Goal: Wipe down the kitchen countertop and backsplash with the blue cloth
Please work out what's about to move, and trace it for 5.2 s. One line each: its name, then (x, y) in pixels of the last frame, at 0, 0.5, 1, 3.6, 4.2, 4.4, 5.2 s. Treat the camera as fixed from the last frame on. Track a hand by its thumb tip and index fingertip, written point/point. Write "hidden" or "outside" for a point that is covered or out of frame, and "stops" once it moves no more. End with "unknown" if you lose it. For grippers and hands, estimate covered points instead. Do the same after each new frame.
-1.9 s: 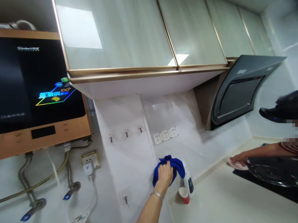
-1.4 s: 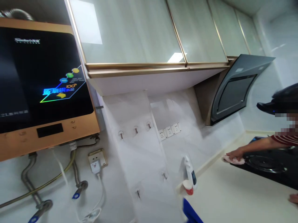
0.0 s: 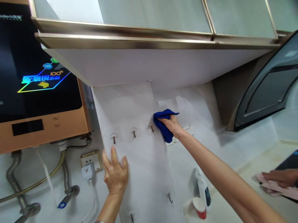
blue cloth: (164, 123) (168, 139) (165, 132) hidden (155, 119) (139, 122) (151, 117)
left hand: (124, 156)/(112, 148) (125, 156)/(112, 149) (125, 157)/(113, 149) (125, 158)/(114, 150) (123, 159)/(115, 151) (123, 159)/(115, 151) (124, 160)/(100, 158)
right hand: (157, 117)/(160, 118) (164, 137)/(167, 139) (160, 127)/(163, 129) unknown

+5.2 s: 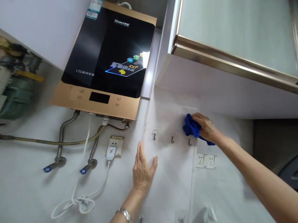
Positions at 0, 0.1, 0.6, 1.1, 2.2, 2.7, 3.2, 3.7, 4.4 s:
blue cloth: (192, 127) (190, 125) (156, 121) (144, 135) (161, 127) (174, 128) (198, 134) (175, 126) (199, 138)
right hand: (191, 126)/(189, 122) (188, 126)/(187, 123) (158, 120)/(154, 116) (150, 130)/(144, 129) (165, 126)/(159, 121) (179, 126)/(171, 122) (197, 131)/(194, 128) (177, 125)/(171, 119) (197, 134)/(198, 130)

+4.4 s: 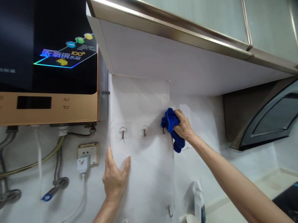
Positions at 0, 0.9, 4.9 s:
blue cloth: (172, 126) (155, 143) hidden
right hand: (170, 122)/(170, 119) (161, 150)/(156, 134) outside

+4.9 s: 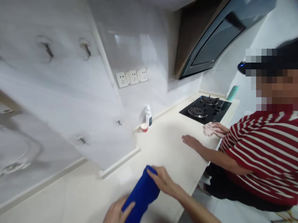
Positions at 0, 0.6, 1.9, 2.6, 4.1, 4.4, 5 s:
blue cloth: (142, 195) (136, 173) (139, 146) (148, 182) (151, 186) (152, 183) (148, 170)
left hand: (134, 201)/(134, 195) (110, 179)/(115, 174) (113, 153)/(110, 145) (134, 191)/(133, 185) (128, 201)/(131, 196) (142, 188)/(141, 176) (143, 175)/(143, 165)
right hand: (145, 170)/(147, 179) (147, 148)/(151, 155) (160, 133)/(159, 128) (162, 174)/(162, 177) (173, 179)/(168, 176) (152, 181)/(149, 171) (147, 172)/(143, 163)

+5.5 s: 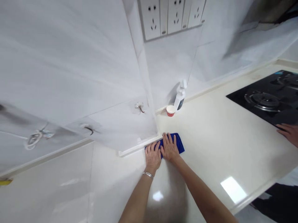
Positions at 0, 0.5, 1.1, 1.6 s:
blue cloth: (165, 146) (168, 167) (192, 196) (202, 189)
left hand: (158, 149)/(159, 142) (161, 172)/(162, 161) (186, 201)/(187, 185) (196, 195)/(195, 179)
right hand: (160, 146)/(162, 135) (165, 168)/(165, 155) (191, 198)/(189, 180) (201, 191)/(199, 174)

